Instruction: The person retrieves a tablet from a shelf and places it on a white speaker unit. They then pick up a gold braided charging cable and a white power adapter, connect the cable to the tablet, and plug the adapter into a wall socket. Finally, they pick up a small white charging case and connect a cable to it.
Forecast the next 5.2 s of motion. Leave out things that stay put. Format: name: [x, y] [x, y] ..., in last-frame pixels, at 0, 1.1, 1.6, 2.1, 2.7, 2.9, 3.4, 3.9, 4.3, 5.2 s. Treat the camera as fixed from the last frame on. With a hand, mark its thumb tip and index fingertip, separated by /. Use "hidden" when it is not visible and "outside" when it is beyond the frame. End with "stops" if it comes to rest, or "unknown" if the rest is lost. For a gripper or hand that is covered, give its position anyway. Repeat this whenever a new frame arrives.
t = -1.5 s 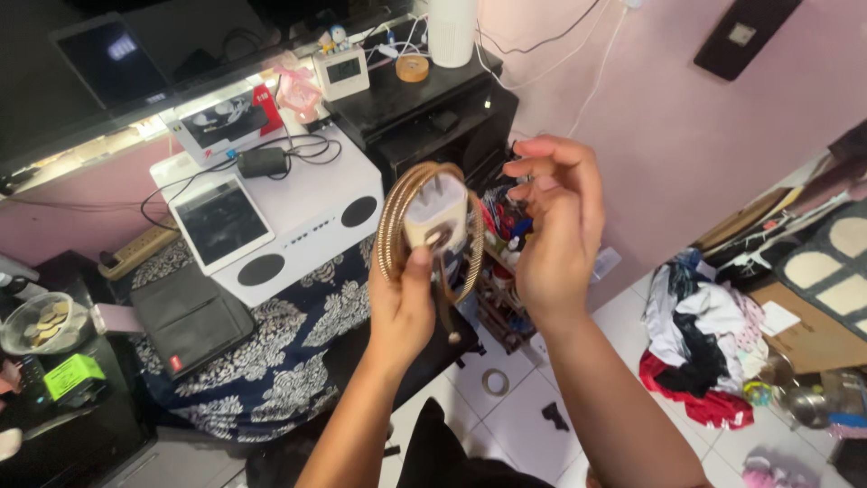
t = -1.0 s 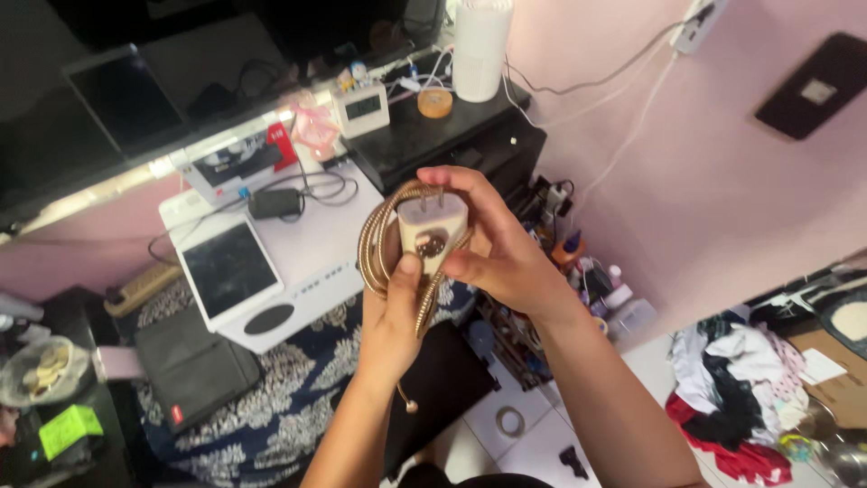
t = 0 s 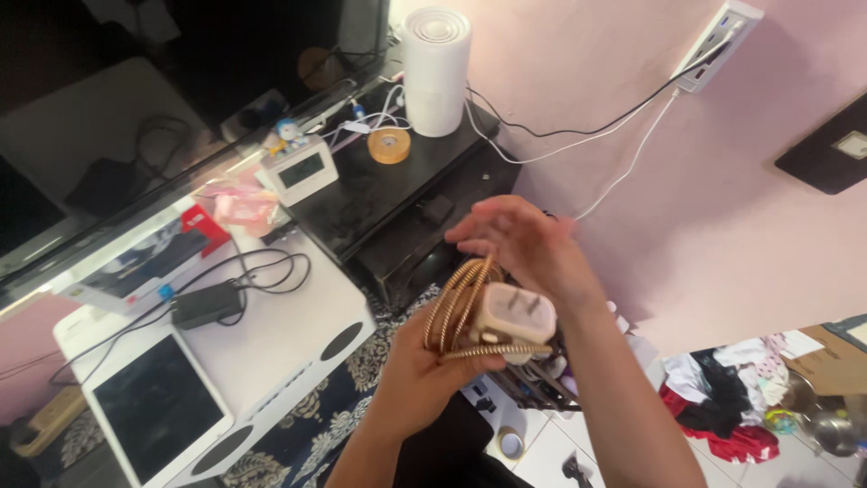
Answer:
white power adapter with gold braided cable: [499, 320] [539, 309] [546, 289] [565, 265] [543, 250] [520, 235] [496, 204] [493, 217] [439, 218] [446, 198]
small white plug with black cord: hidden [542, 232] [544, 233] [544, 235] [538, 230] [530, 254] [512, 304] hidden hidden hidden
left hand: [500, 362]/[492, 298] [533, 330]/[543, 296] [549, 306]/[557, 279] [561, 293]/[571, 252] [541, 278]/[542, 248] [521, 265]/[517, 235] [496, 222]/[493, 204] [492, 228]/[489, 215] [425, 245]/[398, 216] [184, 396]/[116, 449]
right hand: [548, 229]/[483, 219] [543, 241]/[550, 230] [544, 242]/[552, 233] [542, 241]/[550, 231] [537, 237]/[550, 229] [514, 266]/[524, 260] [518, 296]/[519, 284] [531, 215]/[494, 194] [437, 240]/[439, 187] [439, 218]/[448, 154]

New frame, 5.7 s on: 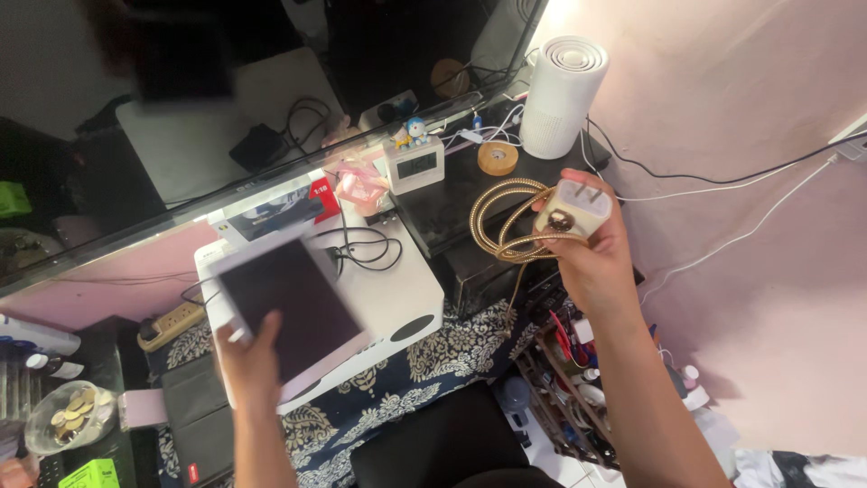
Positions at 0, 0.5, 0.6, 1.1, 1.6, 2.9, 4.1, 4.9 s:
white tablet: [289, 312] [495, 238] [502, 238] [474, 228] [471, 228] [475, 219] hidden [537, 204]
white power adapter with gold braided cable: [555, 217] [645, 215] [660, 213] [657, 208] [632, 205] [634, 200] [632, 133] [662, 155]
left hand: [276, 318]/[244, 319] [473, 233]/[453, 229] [479, 235]/[460, 233] [440, 213]/[440, 220] [441, 225]/[431, 226] [470, 242]/[433, 228] [585, 262]/[574, 251] [534, 244]/[528, 228]
right hand: [548, 239]/[568, 173] [637, 237]/[669, 165] [651, 235]/[685, 164] [645, 230]/[678, 166] [624, 221]/[651, 167] [631, 212]/[650, 166] [707, 93]/[653, 60] [651, 145]/[682, 125]

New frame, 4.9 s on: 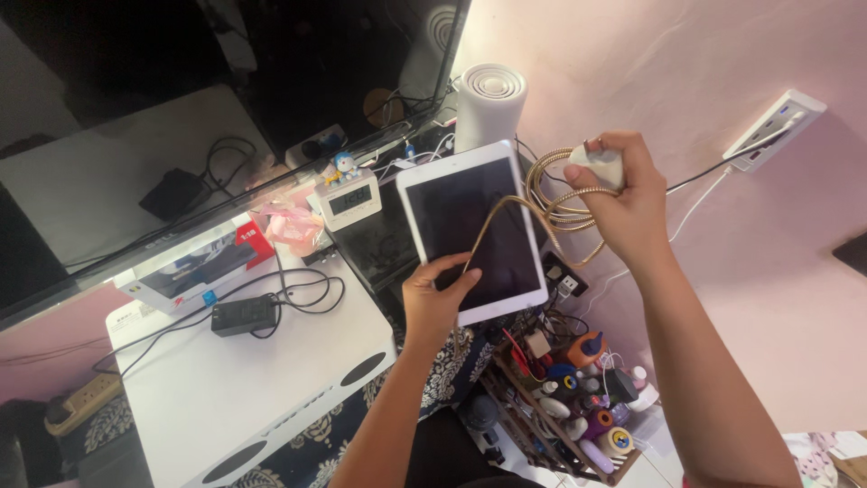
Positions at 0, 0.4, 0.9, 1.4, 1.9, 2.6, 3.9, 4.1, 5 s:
white tablet: [473, 233] [480, 225] [478, 229] [490, 253] [479, 249] [488, 269] [470, 274] [469, 274] [484, 262]
white power adapter with gold braided cable: [583, 179] [569, 221] [545, 264] [727, 203] [691, 288] [523, 370] [583, 357] [578, 355] [513, 369]
left hand: [475, 274]/[468, 258] [476, 261]/[471, 244] [481, 269]/[472, 247] [486, 288]/[480, 272] [475, 284]/[469, 272] [483, 301]/[480, 291] [468, 297]/[464, 292] [466, 293]/[463, 287] [483, 309]/[483, 308]
right hand: [571, 171]/[596, 152] [563, 224]/[561, 196] [520, 240]/[516, 219] [712, 164]/[707, 149] [688, 275]/[678, 202] [480, 402]/[474, 385] [553, 393]/[548, 370] [547, 406]/[541, 385] [515, 330]/[506, 308]

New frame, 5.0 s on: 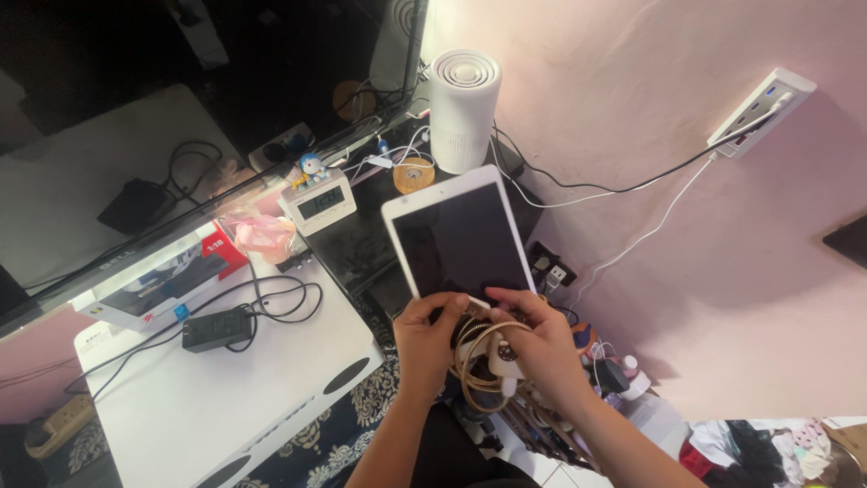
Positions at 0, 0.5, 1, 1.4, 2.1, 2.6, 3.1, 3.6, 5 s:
white tablet: [461, 251] [419, 243] [426, 248] [433, 258] [436, 259] [415, 258] [438, 259] [455, 246] [408, 257]
white power adapter with gold braided cable: [496, 358] [504, 382] [500, 387] [507, 388] [507, 392] [515, 392] [502, 297] [478, 289] [495, 259]
left hand: [462, 299]/[463, 298] [411, 281]/[362, 251] [409, 278]/[364, 251] [411, 284]/[375, 257] [420, 289]/[375, 263] [409, 292]/[348, 268] [454, 309]/[455, 295] [493, 306]/[468, 281] [392, 283]/[399, 268]
right hand: [495, 319]/[486, 296] [511, 337]/[505, 333] [510, 338]/[499, 346] [516, 335]/[504, 344] [515, 342]/[502, 351] [522, 334]/[510, 332] [520, 239]/[509, 250] [482, 224]/[490, 246] [514, 267]/[509, 246]

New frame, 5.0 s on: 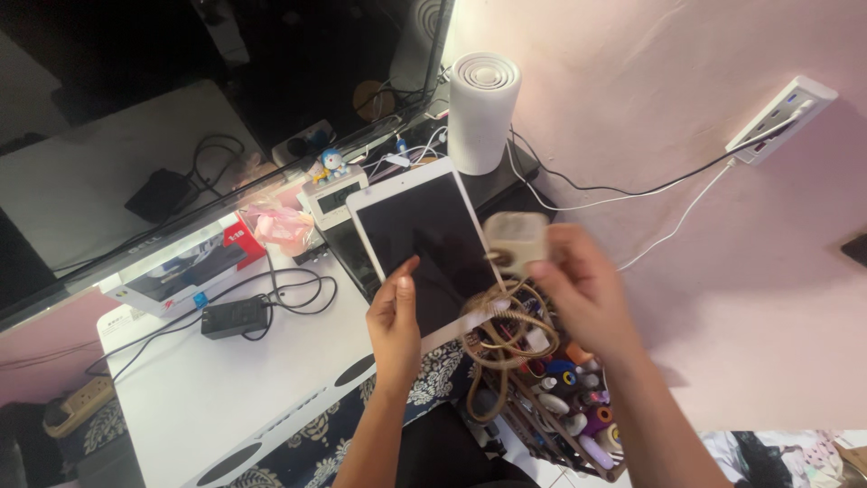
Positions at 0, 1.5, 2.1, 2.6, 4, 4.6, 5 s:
white tablet: [425, 253] [437, 269] [428, 250] [403, 244] [386, 241] stops
white power adapter with gold braided cable: [513, 258] [508, 255] [487, 242] [482, 255] [547, 301] [554, 308] [554, 313]
left hand: [409, 279]/[416, 265] [422, 284]/[401, 207] [420, 314]/[403, 226] [392, 299]/[374, 221] [508, 341]/[511, 353] [512, 349]/[515, 347] [513, 328]/[515, 318]
right hand: [532, 266]/[527, 246] [512, 256]/[494, 245] [493, 243]/[474, 235] [484, 258]/[472, 251] [536, 311]/[543, 303] [544, 320]/[546, 318] [546, 321]/[548, 317]

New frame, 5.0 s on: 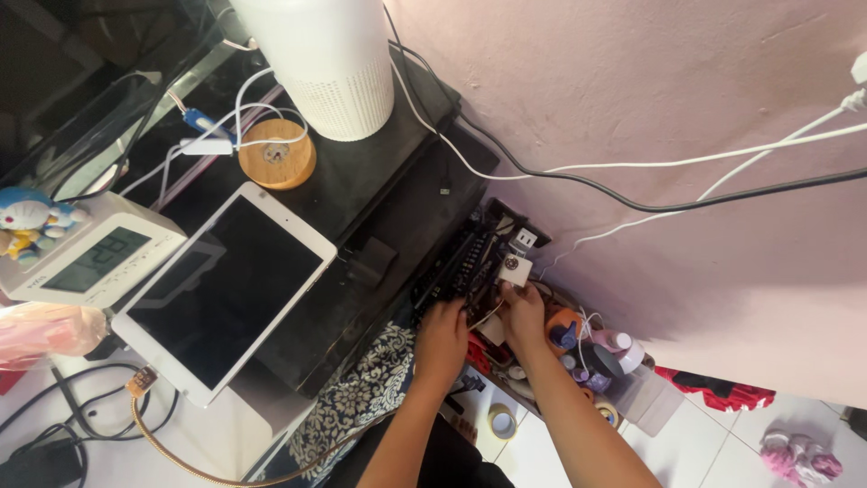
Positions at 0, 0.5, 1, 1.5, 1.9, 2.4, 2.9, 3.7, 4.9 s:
white power adapter with gold braided cable: [513, 270] [518, 274] [513, 267] [512, 271] [513, 260] [516, 255] [516, 249] [514, 253] hidden
left hand: [465, 317]/[465, 301] [488, 271]/[496, 260] [483, 287]/[494, 260] [475, 270]/[465, 278] [407, 362]/[403, 367] [393, 358]/[388, 356] [401, 357]/[386, 348] [431, 331]/[410, 308] outside
right hand: [505, 284]/[507, 275] [508, 288]/[511, 280] [504, 280]/[506, 273] [502, 284]/[503, 277] [503, 277]/[504, 269] [505, 270]/[506, 264] [505, 261]/[507, 253] [505, 257]/[515, 254] outside/[319, 435]

